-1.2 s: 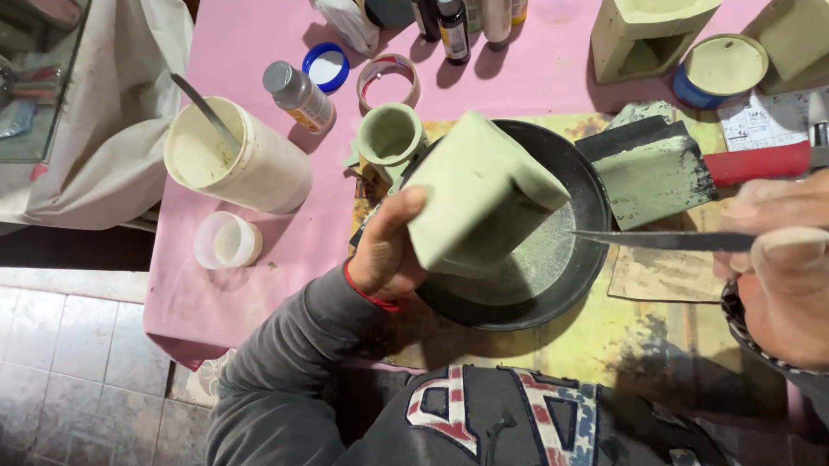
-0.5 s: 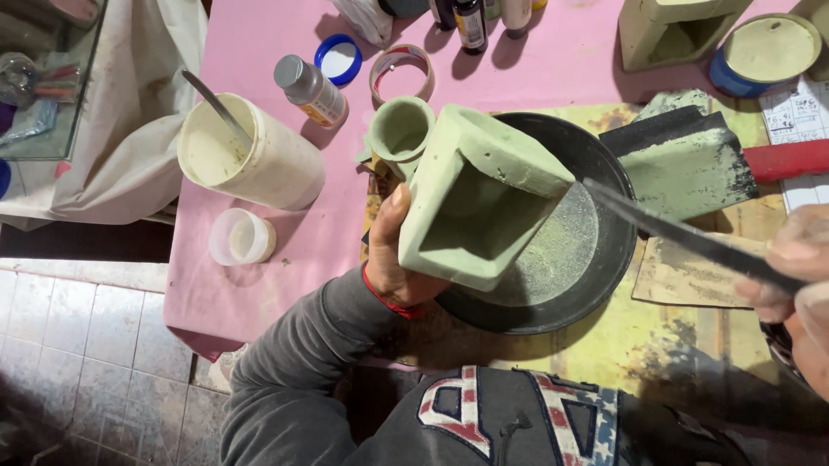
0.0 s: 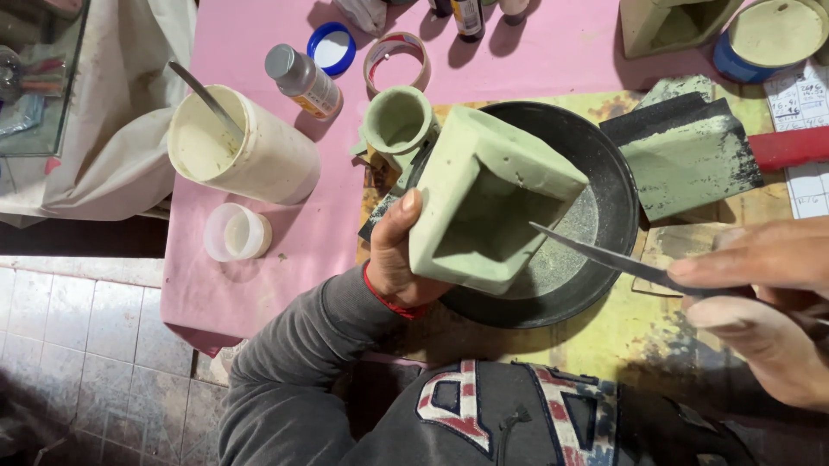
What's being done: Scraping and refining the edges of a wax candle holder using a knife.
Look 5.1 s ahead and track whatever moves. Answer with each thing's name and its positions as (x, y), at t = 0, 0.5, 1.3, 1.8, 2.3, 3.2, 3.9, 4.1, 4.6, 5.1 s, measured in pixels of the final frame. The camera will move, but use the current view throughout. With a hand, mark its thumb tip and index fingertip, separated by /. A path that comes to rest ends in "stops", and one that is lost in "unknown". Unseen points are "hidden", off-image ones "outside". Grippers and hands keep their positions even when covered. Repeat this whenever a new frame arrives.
pale green cube candle holder: (494, 198) (495, 214) (480, 199) (499, 207) (526, 226) (523, 224) (503, 219) (507, 219) (494, 210) (487, 205)
knife with dark handle: (680, 281) (734, 286) (728, 281) (669, 313) (614, 351) (634, 335) (693, 344) (697, 328) (643, 319) (618, 332)
left hand: (409, 197)/(470, 174) (424, 173)/(484, 174) (395, 181)/(458, 160) (410, 193)/(483, 184) (459, 200)/(513, 192) (456, 196)/(511, 189) (429, 199)/(478, 186) (433, 202)/(489, 188) (430, 209)/(482, 184) (419, 206)/(471, 176)
right hand: (763, 286)/(742, 289) (817, 262)/(807, 282) (810, 278)/(748, 260) (623, 308)/(604, 239) (577, 316)/(551, 256) (572, 292)/(569, 275) (637, 324)/(612, 288) (628, 288)/(605, 253) (601, 292)/(586, 273) (578, 315)/(565, 286)

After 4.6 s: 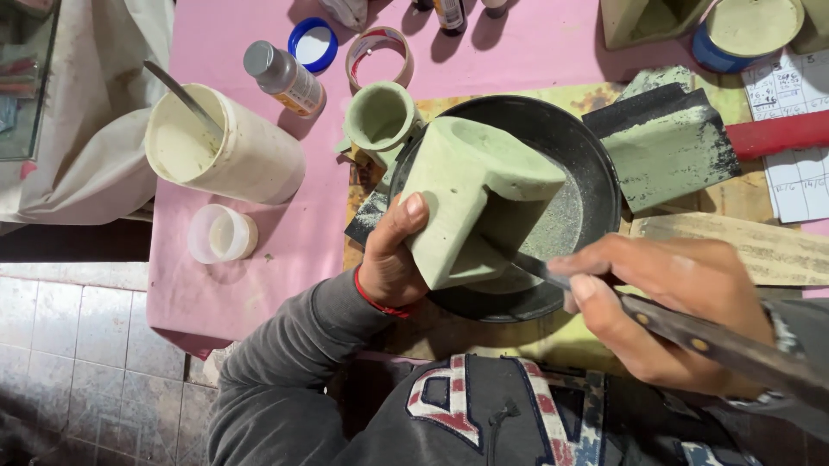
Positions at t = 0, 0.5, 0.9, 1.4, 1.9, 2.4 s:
pale green cube candle holder: (481, 201) (474, 196) (463, 181) (478, 189) (466, 185) (472, 197)
knife with dark handle: (631, 307) (606, 320) (679, 294) (598, 341) (584, 343) (580, 365)
left hand: (415, 201)/(470, 175) (405, 198)/(458, 167) (390, 162)/(448, 140) (409, 186)/(457, 159) (398, 191)/(451, 155) (410, 209)/(461, 166)
right hand: (588, 280)/(574, 262) (566, 305)/(552, 275) (633, 276)/(614, 243) (556, 315)/(526, 271) (558, 325)/(527, 276) (543, 329)/(518, 292)

